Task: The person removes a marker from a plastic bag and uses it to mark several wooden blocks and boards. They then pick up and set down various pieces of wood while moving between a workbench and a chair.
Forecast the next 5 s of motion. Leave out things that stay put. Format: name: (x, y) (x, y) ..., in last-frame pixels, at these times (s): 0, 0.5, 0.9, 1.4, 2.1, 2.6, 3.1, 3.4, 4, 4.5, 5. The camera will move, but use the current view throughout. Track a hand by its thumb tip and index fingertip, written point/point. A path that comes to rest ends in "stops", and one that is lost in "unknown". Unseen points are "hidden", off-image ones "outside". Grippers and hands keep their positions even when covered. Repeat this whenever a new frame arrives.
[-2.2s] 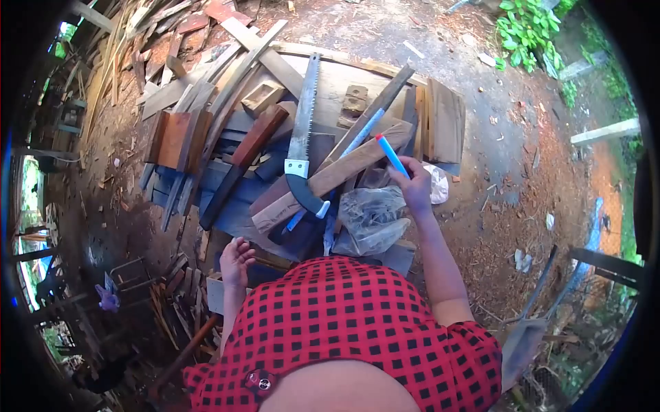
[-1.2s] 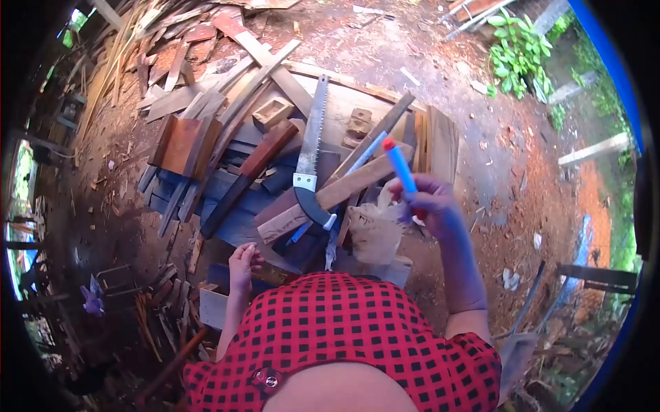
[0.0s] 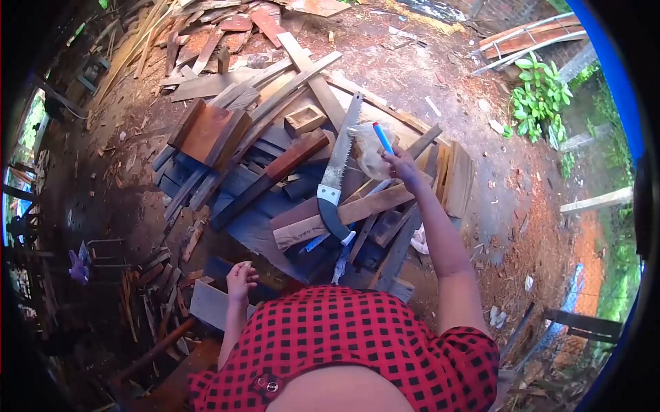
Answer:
blue and white marker: (384, 140) (386, 159) hidden hidden hidden hidden hidden hidden hidden hidden hidden
left hand: (246, 263)/(250, 264) (246, 261)/(249, 261) (246, 260)/(249, 261) (246, 263)/(248, 264) (258, 205)/(248, 192) (274, 184)/(264, 170) stops
right hand: (384, 153)/(383, 154) (391, 161)/(393, 157) (385, 149)/(385, 149) (378, 144)/(375, 143) (379, 179)/(381, 168) (333, 255)/(338, 223) (338, 204)/(345, 182) (322, 153)/(324, 140) (327, 152)/(323, 138) (323, 152)/(322, 140) (323, 156)/(327, 139)

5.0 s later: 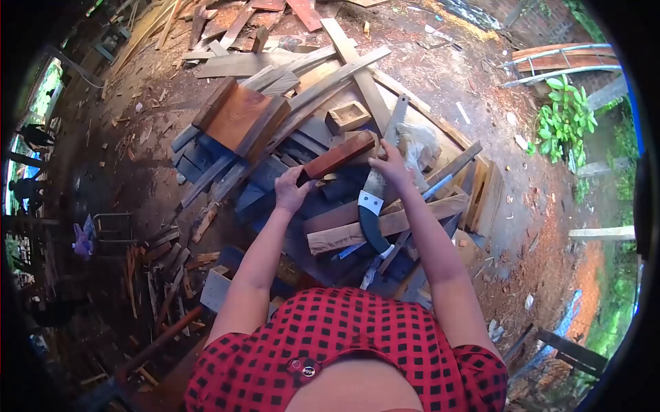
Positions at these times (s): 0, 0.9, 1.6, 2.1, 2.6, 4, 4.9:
blue and white marker: hidden hidden hidden hidden (456, 146) (388, 132) (367, 157)
red marker cap: hidden hidden hidden hidden (451, 176) hidden (342, 183)
left hand: (315, 182)/(306, 168) (313, 185)/(305, 168) (305, 189)/(291, 166) (308, 196)/(292, 175) (316, 185)/(306, 165) (319, 178)/(309, 164) (331, 194)/(322, 178)
right hand: (371, 163)/(376, 144) (365, 244)/(376, 215) (418, 165)/(417, 163) (415, 165)/(420, 164) (450, 172)/(449, 168) (381, 148)/(379, 139) (350, 168)/(343, 169)

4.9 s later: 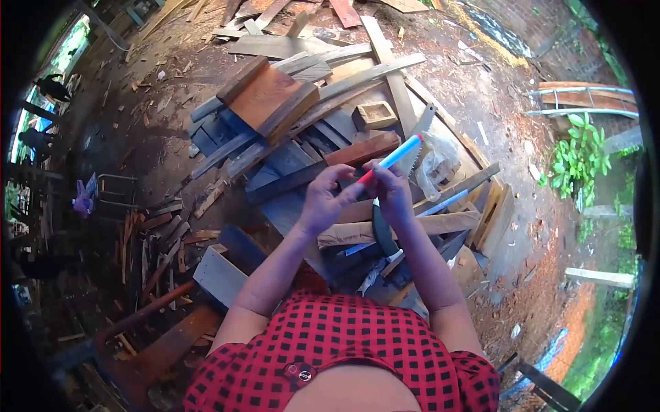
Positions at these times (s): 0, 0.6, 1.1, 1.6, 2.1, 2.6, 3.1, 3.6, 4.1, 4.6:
blue and white marker: (395, 157) (368, 204) (364, 151) (341, 150) (341, 149) (351, 153) (346, 157) stops
reddish-brown wooden block: (362, 150) (362, 150) (362, 150) (361, 152) (358, 153) (364, 153) (377, 166) stops
long dark wooden strip: (289, 182) (289, 182) (289, 182) (277, 185) (281, 184) (295, 179) (303, 176) stops
red marker cap: (366, 178) (343, 222) hidden hidden hidden hidden hidden hidden hidden hidden
left hand: (353, 187)/(346, 170) (341, 225)/(343, 222) (298, 201)/(302, 194) (310, 169)/(298, 159) (319, 169)/(303, 159) (320, 170)/(304, 162) stops
right hand: (376, 164)/(369, 165) (365, 195)/(369, 196) (356, 156)/(352, 142) (348, 160)/(330, 146) (349, 158)/(331, 147) (357, 163)/(340, 152) (338, 157)/(336, 153) (335, 155)/(336, 150) (336, 156)/(337, 153) (337, 160)/(338, 158)

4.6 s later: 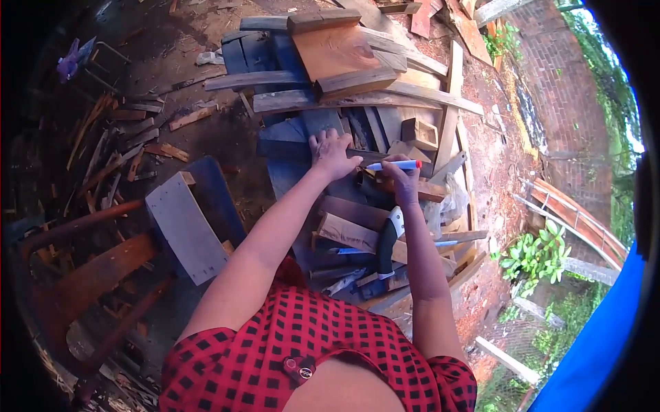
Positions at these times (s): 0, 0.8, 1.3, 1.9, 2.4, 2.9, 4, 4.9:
blue and white marker: (395, 166) (394, 165) (395, 163) (396, 169) (421, 207) (427, 242) (457, 258) hidden
long dark wooden strip: (335, 153) (336, 154) (335, 155) (338, 155) (354, 159) (354, 159) (378, 163) (361, 159)
red marker cap: hidden hidden hidden hidden (371, 184) (395, 226) (448, 272) hidden
left hand: (358, 160)/(348, 147) (358, 160)/(348, 147) (358, 160)/(348, 147) (354, 155)/(348, 144) (368, 189)/(381, 168) (386, 231)/(411, 211) (373, 176)/(387, 148) (374, 173)/(375, 151)
right hand: (386, 162)/(386, 159) (384, 162)/(384, 162) (386, 159)/(387, 158) (389, 168)/(392, 163) (417, 209)/(419, 198) (422, 244)/(425, 235) (462, 247)/(453, 248) (436, 260)/(443, 253)

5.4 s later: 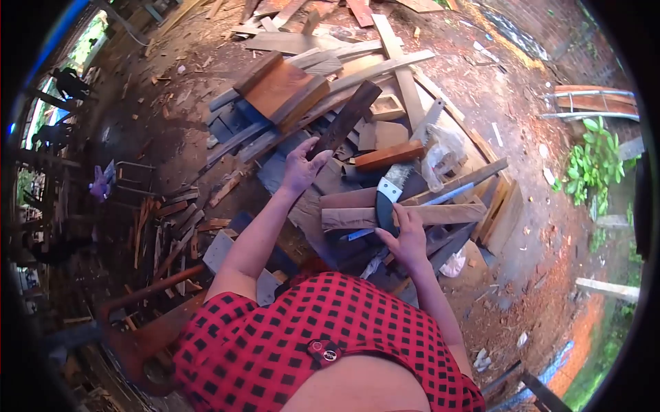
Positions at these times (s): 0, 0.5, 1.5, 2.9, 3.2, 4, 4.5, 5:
long dark wooden strip: (328, 141) (281, 207) (285, 264) (244, 295) (239, 287) (240, 276) (220, 318) (210, 275)
hand saw with black handle: (395, 180) (397, 182) (397, 194) (392, 197) (393, 200) (393, 201) (392, 194) (401, 188)
wide grey wooden board: (229, 262) (229, 262) (229, 262) (229, 262) (232, 277) (232, 269) (208, 305) (211, 253)
left hand: (329, 153)/(323, 143) (271, 204)/(282, 207) (277, 277)/(278, 277) (245, 302)/(240, 299) (236, 296)/(240, 294) (241, 287)/(240, 287) (220, 325)/(221, 324) (213, 291)/(214, 286)

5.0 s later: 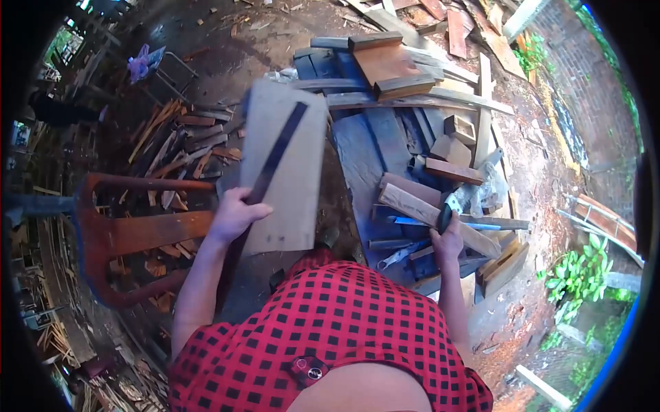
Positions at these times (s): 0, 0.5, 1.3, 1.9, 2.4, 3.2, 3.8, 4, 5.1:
long dark wooden strip: (258, 191) (373, 149) (407, 130) (382, 116) (239, 175) (218, 222) (246, 226) (243, 224) (262, 238)
hand saw with black handle: (457, 200) (456, 203) (452, 202) (454, 205) (484, 204) (595, 222) (508, 221) (493, 225) (472, 236)
wide grey wooden board: (283, 168) (414, 139) (432, 111) stops
left hand: (268, 208)/(267, 203) (413, 135)/(401, 133) (427, 125)/(418, 118) (395, 134)/(384, 122) (255, 176)/(250, 180) (231, 218)/(226, 219) (256, 238)/(251, 235) (259, 232)/(252, 224) (274, 244)/(256, 224)
right hand: (435, 229)/(457, 210) (438, 228)/(457, 206) (434, 231)/(455, 209) (437, 232)/(456, 208) (480, 244)/(489, 215) (551, 251)/(553, 247) (495, 244)/(490, 243) (485, 244)/(479, 242) (459, 251)/(455, 248)

